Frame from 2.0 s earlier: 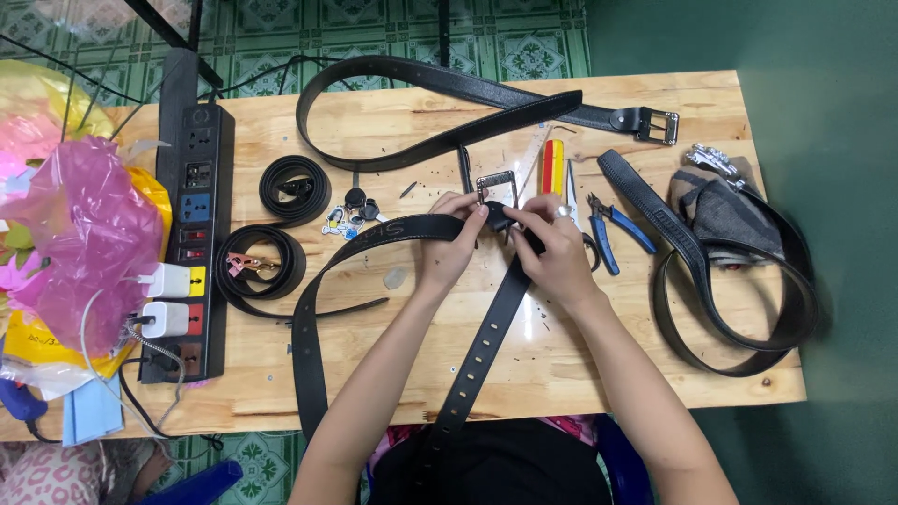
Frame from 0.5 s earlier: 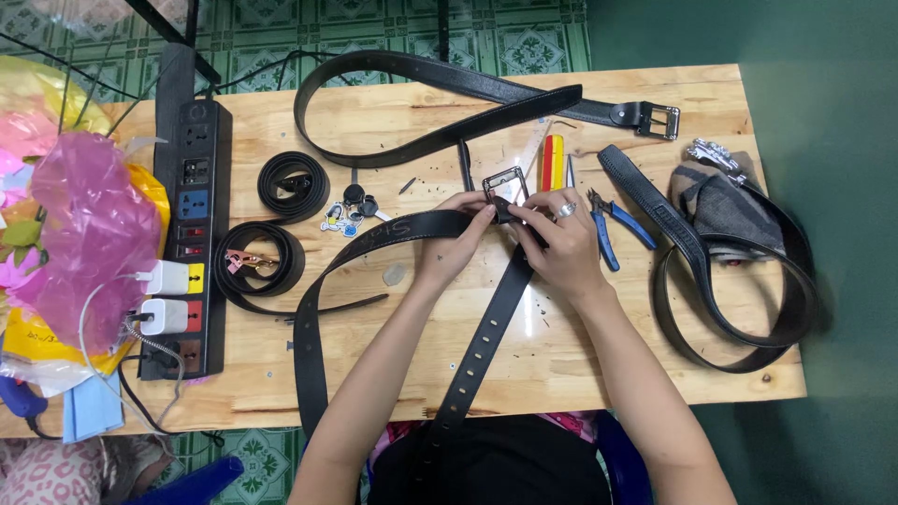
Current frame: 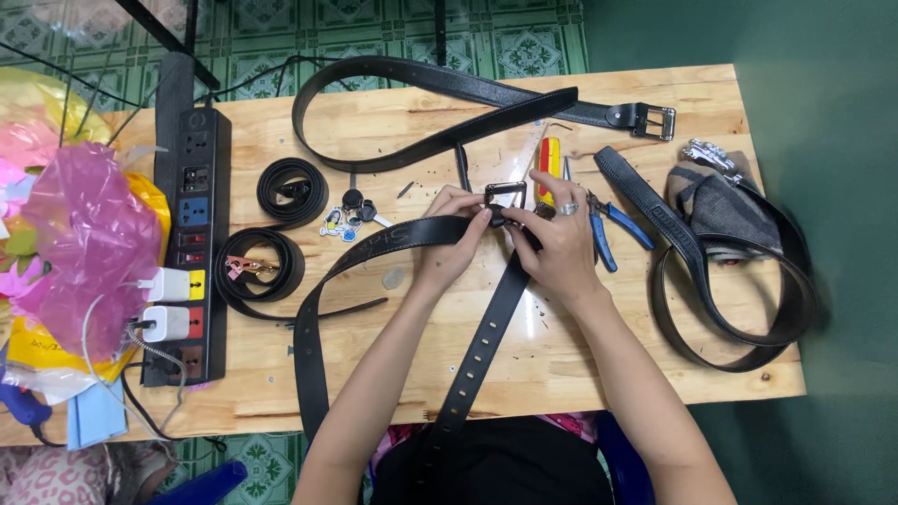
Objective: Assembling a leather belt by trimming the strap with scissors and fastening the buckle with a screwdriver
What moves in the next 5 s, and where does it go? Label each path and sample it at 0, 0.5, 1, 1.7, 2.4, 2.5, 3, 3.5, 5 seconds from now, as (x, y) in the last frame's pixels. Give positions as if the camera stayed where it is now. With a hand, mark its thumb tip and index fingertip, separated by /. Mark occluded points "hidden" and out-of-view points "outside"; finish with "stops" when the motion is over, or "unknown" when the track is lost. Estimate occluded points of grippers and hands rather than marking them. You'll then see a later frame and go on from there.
black leather belt strap with lettering: (348, 257) (350, 251) (348, 245) (343, 242) (340, 236) (342, 232) (339, 235) (346, 250) (351, 248)
metal buckle with black leather tab: (505, 201) (506, 206) (494, 217) (487, 212) (524, 217) (524, 222) (547, 221) (526, 228) (519, 234)
left hand: (487, 209)/(487, 195) (496, 222)/(496, 199) (500, 220)/(482, 213) (491, 212)/(470, 206) (484, 208)/(473, 181) (475, 213)/(479, 199) (472, 204)/(453, 195) (501, 233)/(490, 199) (507, 257)/(505, 217)
right hand: (509, 217)/(508, 209) (501, 234)/(494, 219) (505, 241)/(528, 206) (509, 242)/(508, 188) (551, 204)/(615, 151) (538, 215)/(599, 152) (557, 194)/(571, 185) (528, 221)/(531, 200) (508, 259)/(519, 212)

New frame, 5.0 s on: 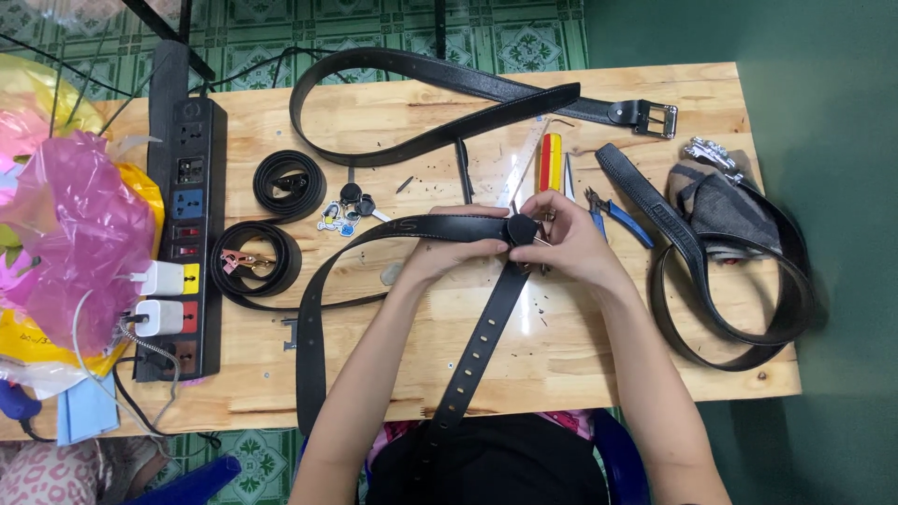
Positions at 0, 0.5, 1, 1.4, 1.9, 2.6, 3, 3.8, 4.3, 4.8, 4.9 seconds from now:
black leather belt strap with lettering: (351, 244) (353, 240) (352, 239) (350, 241) (352, 241) (351, 239) (349, 237) (348, 245) (341, 226) (303, 230) (302, 227)
metal buckle with black leather tab: (522, 231) (529, 228) (529, 228) (528, 229) (529, 229) (528, 228) (527, 226) (524, 228) (507, 209) (447, 169) (434, 166)
left hand: (509, 255)/(508, 214) (511, 252)/(508, 208) (509, 252)/(507, 207) (511, 252)/(510, 207) (513, 251)/(511, 205) (508, 248)/(507, 205) (508, 245)/(507, 206) (500, 245)/(500, 211) (493, 233)/(479, 192) (433, 191)/(416, 163) (427, 188)/(409, 160)
right hand: (511, 256)/(521, 209) (525, 237)/(521, 206) (524, 236)/(517, 205) (518, 236)/(513, 205) (519, 239)/(515, 208) (519, 238)/(514, 206) (519, 236)/(514, 204) (517, 239)/(510, 209) (511, 232)/(524, 176) (529, 208)/(525, 193) (525, 210)/(523, 196)

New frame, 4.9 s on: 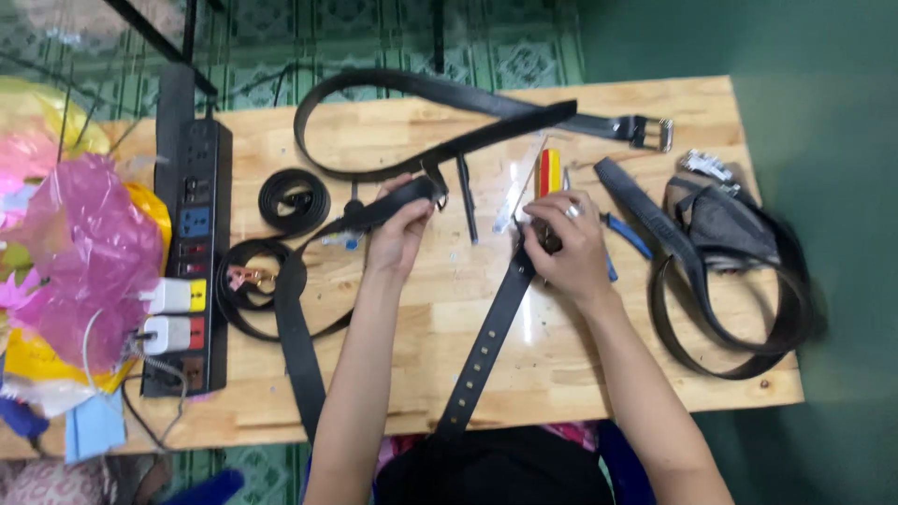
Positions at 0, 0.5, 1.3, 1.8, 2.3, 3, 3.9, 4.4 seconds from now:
black leather belt strap with lettering: (306, 245) (306, 246) (308, 242) (300, 246) (346, 315) (328, 281) (335, 277) (325, 288)
metal buckle with black leather tab: (435, 182) (442, 185) (432, 181) (422, 177) (531, 221) (460, 177) (453, 173) (450, 172)
left hand: (428, 204)/(410, 178) (431, 205)/(414, 179) (424, 202)/(404, 175) (415, 199)/(391, 170) (514, 245)/(508, 224) (456, 201)/(426, 180) (446, 199)/(416, 179) (445, 197)/(417, 179)
right hand: (525, 225)/(523, 211) (547, 228)/(532, 230) (624, 199)/(612, 184) (625, 191)/(619, 177) (630, 196)/(626, 177) (678, 191)/(686, 170) (594, 260)/(592, 259) (551, 222)/(542, 211)

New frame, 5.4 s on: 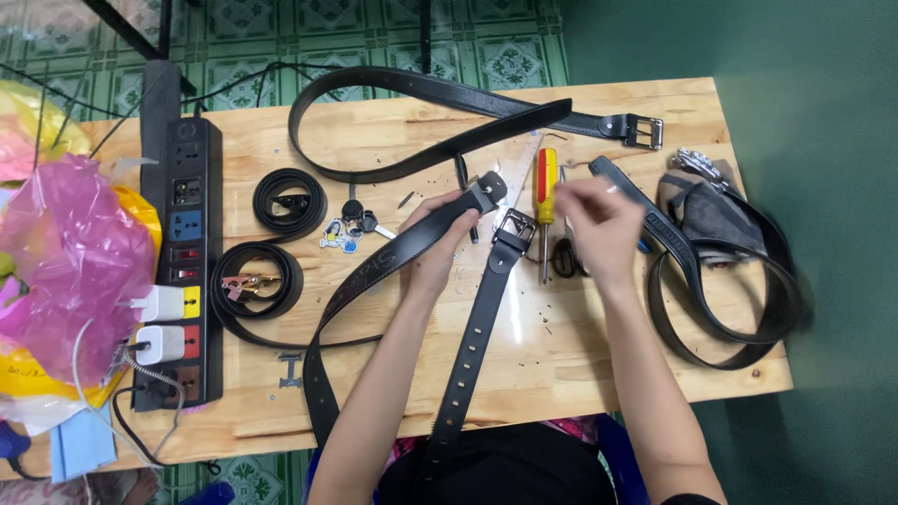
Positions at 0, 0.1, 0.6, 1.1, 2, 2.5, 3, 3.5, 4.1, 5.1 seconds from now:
black leather belt strap with lettering: (344, 295) (351, 291) (375, 291) (374, 305) (378, 298) (372, 305) (372, 301) (366, 303) (366, 298) (368, 264)
metal buckle with black leather tab: (487, 189) (500, 194) (521, 235) (522, 223) (526, 224) (515, 224) (512, 227) (507, 224) (515, 228) (525, 252)
left hand: (477, 212)/(457, 189) (489, 221)/(473, 196) (499, 229)/(510, 222) (509, 228)/(505, 232) (508, 223)/(504, 229) (512, 228)/(506, 234) (510, 233)/(502, 232) (506, 232)/(500, 230) (508, 234)/(499, 227) (505, 255)/(489, 226)
right hand: (559, 194)/(558, 186) (571, 171)/(572, 162) (526, 210)/(524, 202) (532, 207)/(529, 197) (534, 207)/(536, 198) (528, 218)/(519, 203) (521, 232)/(509, 216) (514, 229)/(507, 207) (513, 234)/(511, 209) (526, 255)/(515, 200)

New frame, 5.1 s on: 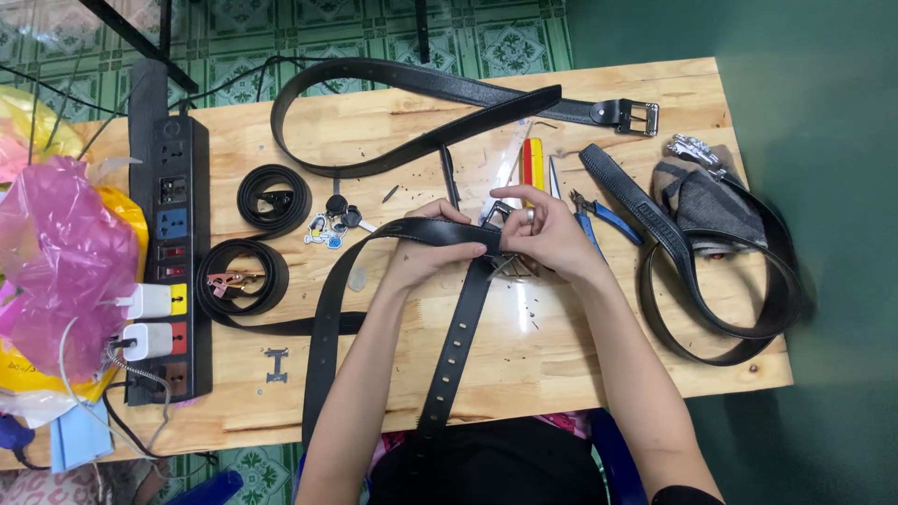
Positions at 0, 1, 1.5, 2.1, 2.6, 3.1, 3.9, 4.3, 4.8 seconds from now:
black leather belt strap with lettering: (341, 262) (333, 260) (336, 259) (330, 251) (314, 262) (323, 269) (343, 270) stops
metal buckle with black leather tab: (502, 248) (497, 237) (490, 238) (492, 205) (433, 164) (453, 174) (474, 204) stops
left hand: (481, 251)/(465, 221) (480, 249)/(478, 214) (478, 254)/(479, 218) (477, 198)/(466, 200) (420, 189)/(404, 169) (440, 196)/(427, 174) (469, 222)/(457, 194) (473, 231)/(460, 197) (471, 217)/(457, 193)
right hand: (502, 251)/(491, 194) (506, 252)/(489, 179) (505, 236)/(493, 185) (512, 216)/(498, 189) (575, 180)/(577, 173) (555, 187)/(547, 182) (484, 217)/(474, 220) (485, 221)/(472, 221) (486, 227)/(475, 224)

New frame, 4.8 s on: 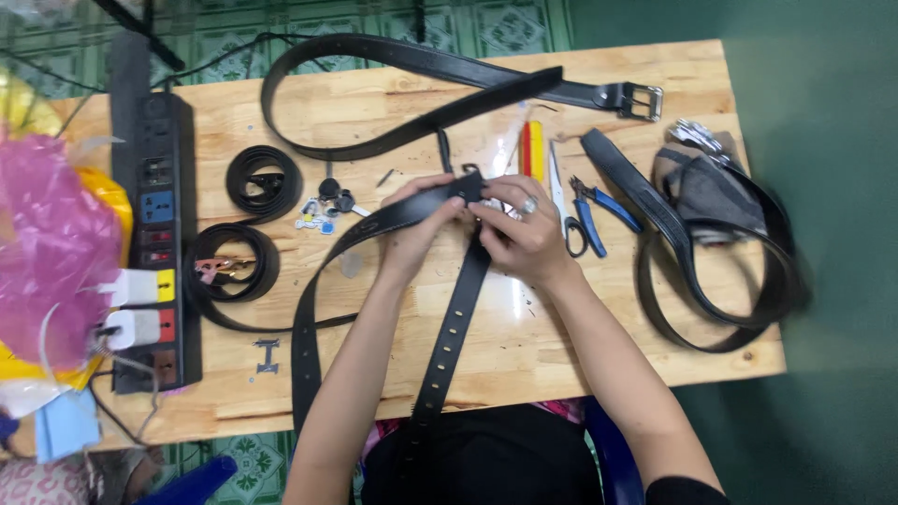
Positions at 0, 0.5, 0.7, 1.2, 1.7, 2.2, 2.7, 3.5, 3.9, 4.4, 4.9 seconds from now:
black leather belt strap with lettering: (331, 254) (331, 245) (332, 246) (332, 247) (330, 251) (323, 244) (326, 260) (332, 301) (339, 292) stops
metal buckle with black leather tab: (470, 184) (464, 181) (465, 183) (462, 186) (465, 187) (453, 183) (464, 190) (490, 227) stops
left hand: (465, 201)/(451, 176) (453, 194)/(448, 171) (453, 194)/(448, 172) (453, 199)/(447, 174) (455, 200)/(450, 175) (442, 192)/(437, 170) (456, 205)/(453, 181) (484, 237)/(493, 224) (481, 233)/(489, 217) stops
right hand: (482, 212)/(471, 208) (578, 234)/(576, 226) (574, 232)/(570, 230) (568, 241)/(575, 237) (572, 243)/(570, 235) (578, 239)/(575, 240) (562, 253)/(562, 250) (518, 282)/(522, 282) (518, 280)/(521, 276) (522, 286)/(523, 284) (526, 283)/(524, 279)

